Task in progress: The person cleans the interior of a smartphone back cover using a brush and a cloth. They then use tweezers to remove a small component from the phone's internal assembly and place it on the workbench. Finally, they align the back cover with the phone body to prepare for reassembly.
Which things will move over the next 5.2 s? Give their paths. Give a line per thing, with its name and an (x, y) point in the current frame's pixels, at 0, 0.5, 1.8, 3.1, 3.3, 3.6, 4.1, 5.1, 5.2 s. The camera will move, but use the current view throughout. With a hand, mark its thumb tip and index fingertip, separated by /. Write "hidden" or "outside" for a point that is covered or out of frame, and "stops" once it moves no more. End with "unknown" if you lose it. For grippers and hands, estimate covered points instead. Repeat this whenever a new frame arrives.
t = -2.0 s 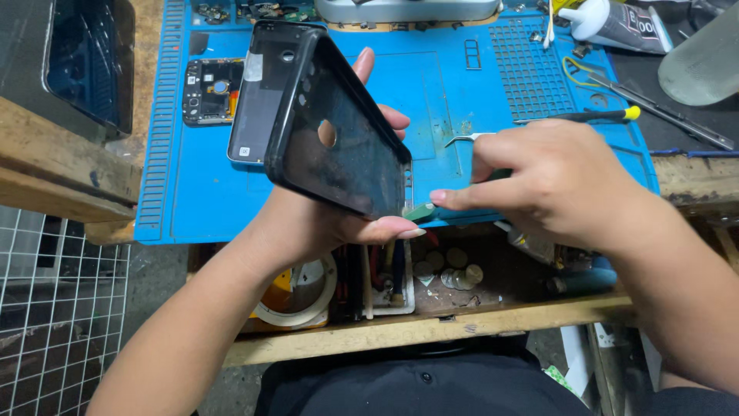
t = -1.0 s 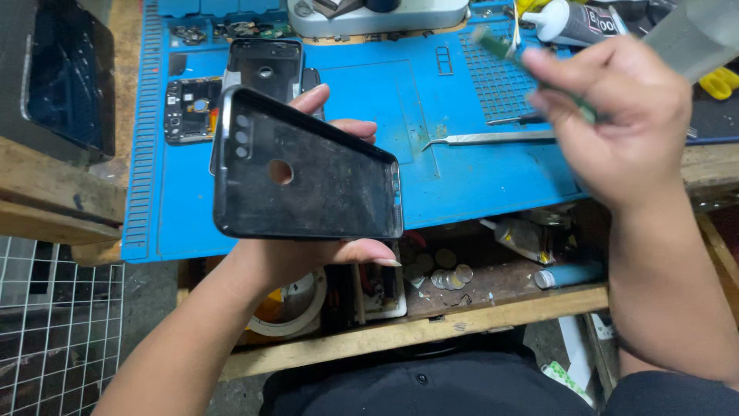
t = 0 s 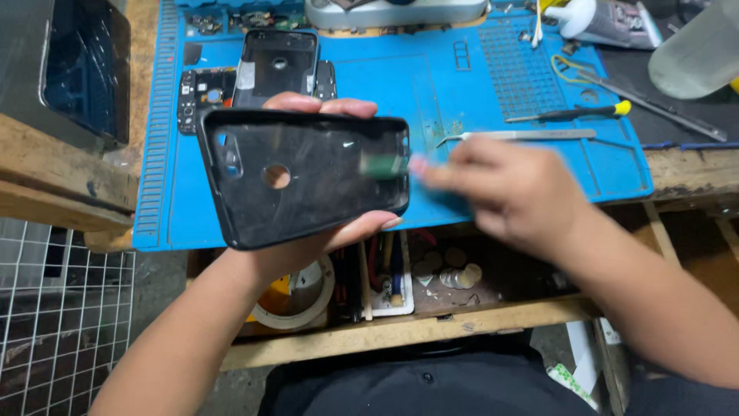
black phone case: (305, 176) (325, 169) (362, 164) (430, 153) (421, 151) (423, 154) (416, 151) (360, 235) (373, 237)
green toothbrush: (425, 169) (398, 144) (454, 153) (512, 134) (521, 132) (494, 159) (531, 128) (508, 106) (489, 145)
left hand: (389, 223)/(350, 133) (401, 243)/(360, 115) (396, 268)/(319, 103) (375, 199)/(401, 146) (369, 191)/(387, 138) (371, 189)/(393, 136) (370, 188)/(383, 131) (413, 263)/(392, 138) (423, 257)/(397, 122)
right hand: (468, 186)/(414, 161) (425, 167)/(376, 144) (470, 168)/(440, 147) (514, 189)/(470, 179) (549, 140)/(505, 137) (523, 171)/(474, 159) (564, 138)/(539, 119) (517, 137)/(488, 91) (540, 174)/(488, 133)

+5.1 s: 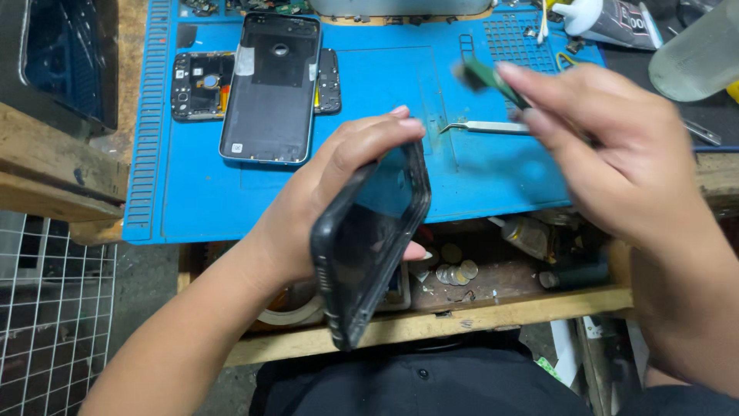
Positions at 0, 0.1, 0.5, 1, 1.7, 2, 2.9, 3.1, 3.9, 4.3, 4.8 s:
black phone case: (372, 233) (385, 237) (379, 219) (354, 209) (394, 239) (421, 252) (410, 252) (416, 259) (411, 244) (394, 237) (351, 217)
green toothbrush: (525, 102) (502, 141) (477, 213) (464, 200) (515, 173) (496, 209) (518, 168) hidden hidden hidden (366, 274)
left hand: (424, 263)/(411, 133) (435, 257)/(417, 116) (439, 235)/(398, 93) (429, 230)/(381, 119) (438, 236)/(404, 156) (442, 229)/(443, 192) (429, 231)/(454, 212) (433, 241)/(466, 225) (436, 230)/(448, 213) (426, 235)/(430, 207) (427, 224)/(396, 153)
right hand: (533, 134)/(506, 85) (553, 172)/(504, 129) (505, 240)/(448, 198) (499, 235)/(445, 194) (539, 218)/(486, 172) (511, 252)/(464, 200) (530, 178)/(496, 177) (535, 180)/(507, 172) (536, 179)/(494, 171) (503, 225)/(446, 222) (373, 287)/(342, 287)

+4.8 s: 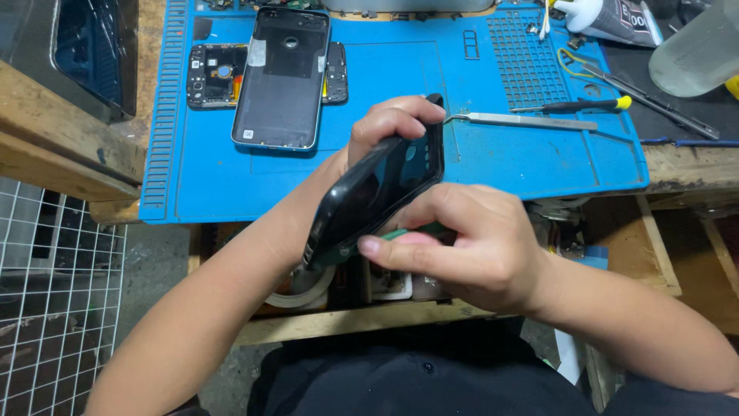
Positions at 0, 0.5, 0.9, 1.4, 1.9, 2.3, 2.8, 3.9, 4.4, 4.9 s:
black phone case: (375, 185) (418, 185) (399, 188) (455, 257) (453, 260) (405, 194) (401, 189) (471, 190) (467, 191) (449, 187)
green toothbrush: (387, 238) (570, 23) (517, 117) (543, 196) (497, 245) (610, 37) (570, 53) stops
pink cloth: hidden hidden hidden hidden hidden hidden hidden outside (682, 216) (516, 223)
left hand: (446, 198)/(425, 122) (428, 245)/(483, 148) (393, 178)/(442, 104) (456, 302)/(501, 194) (459, 296)/(495, 201) (441, 232)/(447, 114) (394, 163)/(385, 82) (412, 217)/(441, 151) (432, 268)/(438, 152) (443, 236)/(417, 93)
right hand: (393, 251)/(364, 246) (579, 51)/(577, 21) (524, 118)/(520, 101) (542, 135)/(566, 162) (517, 178)/(548, 192) (626, 36)/(615, 46) (722, 68)/(738, 36) (694, 187)/(730, 147) (703, 177)/outside (539, 230)/(488, 182)

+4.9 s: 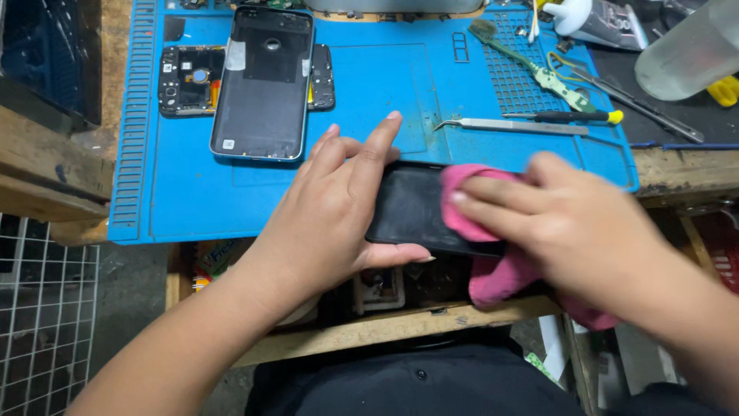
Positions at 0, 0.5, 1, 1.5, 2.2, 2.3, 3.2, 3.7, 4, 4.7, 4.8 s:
black phone case: (430, 208) (425, 233) (456, 208) (440, 233) (453, 205) (455, 204) (442, 163) (436, 173) (444, 167) (467, 157) (439, 136)
pink cloth: (497, 237) (483, 248) (541, 239) (459, 214) (510, 254) (516, 255) (428, 225) (544, 221) (418, 227) (539, 224) (536, 240)
left hand: (427, 257)/(391, 116) (426, 263)/(386, 107) (428, 258)/(391, 126) (426, 258)/(389, 127) (425, 257)/(390, 138) (424, 256)/(395, 137) (401, 220)/(384, 133) (428, 227)/(390, 135) (398, 201)/(395, 131) (419, 224)/(426, 143) (420, 222)/(401, 119)
right hand: (520, 242)/(467, 197) (445, 220)/(395, 189) (560, 245)/(514, 198) (473, 223)/(423, 192) (528, 280)/(501, 251) (534, 283)/(504, 247) (459, 253)/(421, 229) (544, 215)/(514, 181) (454, 254)/(415, 228) (584, 201)/(553, 176) (579, 192)/(547, 183)

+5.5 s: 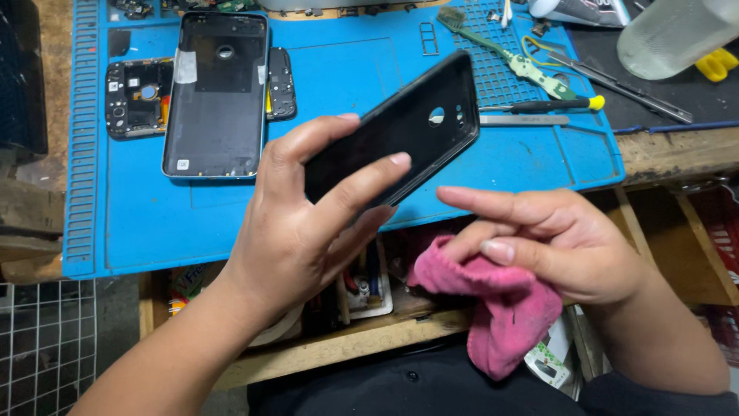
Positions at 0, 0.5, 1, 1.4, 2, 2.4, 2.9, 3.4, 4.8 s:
black phone case: (396, 139) (391, 146) (397, 139) (401, 140) (406, 141) (403, 143) (418, 142) (415, 144) (405, 164)
pink cloth: (499, 298) (458, 325) (444, 322) (438, 325) (435, 324) (438, 319) (436, 320) (433, 321) (474, 206)
left hand: (385, 214)/(396, 165) (394, 235)/(396, 207) (387, 237)/(388, 211) (391, 224)/(389, 208) (388, 221)/(387, 202) (386, 213)/(373, 191) (386, 223)/(385, 199) (383, 221)/(386, 200) (376, 195)/(345, 131)
right hand: (495, 248)/(449, 199) (456, 288)/(403, 216) (443, 292)/(399, 207) (436, 294)/(389, 217) (433, 294)/(395, 214) (436, 288)/(397, 198) (432, 288)/(393, 200) (430, 288)/(393, 197) (457, 227)/(473, 180)

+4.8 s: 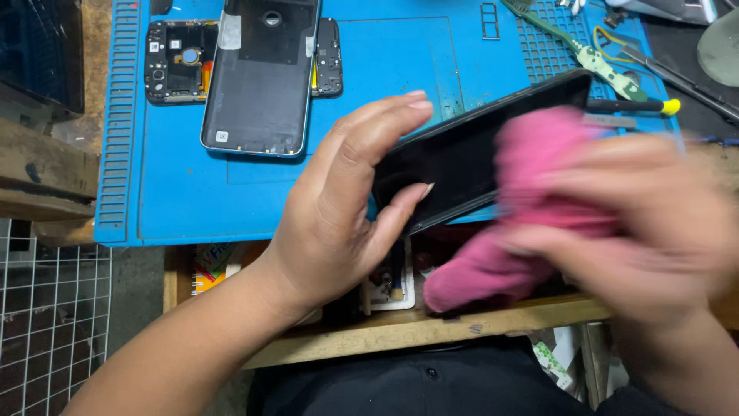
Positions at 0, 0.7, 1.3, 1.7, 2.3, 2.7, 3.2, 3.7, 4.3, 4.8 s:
black phone case: (468, 156) (515, 152) (469, 165) (385, 202) (384, 219) (393, 245) (371, 219) (374, 211) (388, 220) (480, 185)
pink cloth: (531, 208) (474, 222) (504, 193) (470, 244) (489, 205) (470, 235) (477, 235) (453, 239) (438, 224) (552, 197)
left hand: (426, 186)/(411, 113) (419, 195)/(446, 118) (445, 302)/(439, 84) (460, 292)/(461, 146) (455, 278)/(452, 154) (461, 291)/(448, 174) (438, 307)/(413, 150) (442, 300)/(414, 146) (403, 165)/(380, 152) (452, 241)/(459, 178)
right hand: (508, 228)/(535, 178) (500, 247)/(468, 215) (496, 223)/(484, 203) (487, 264)/(457, 240) (501, 223)/(472, 197) (477, 255)/(462, 242) (483, 271)/(449, 235) (467, 285)/(441, 253) (472, 298)/(453, 251) (541, 230)/(550, 207)

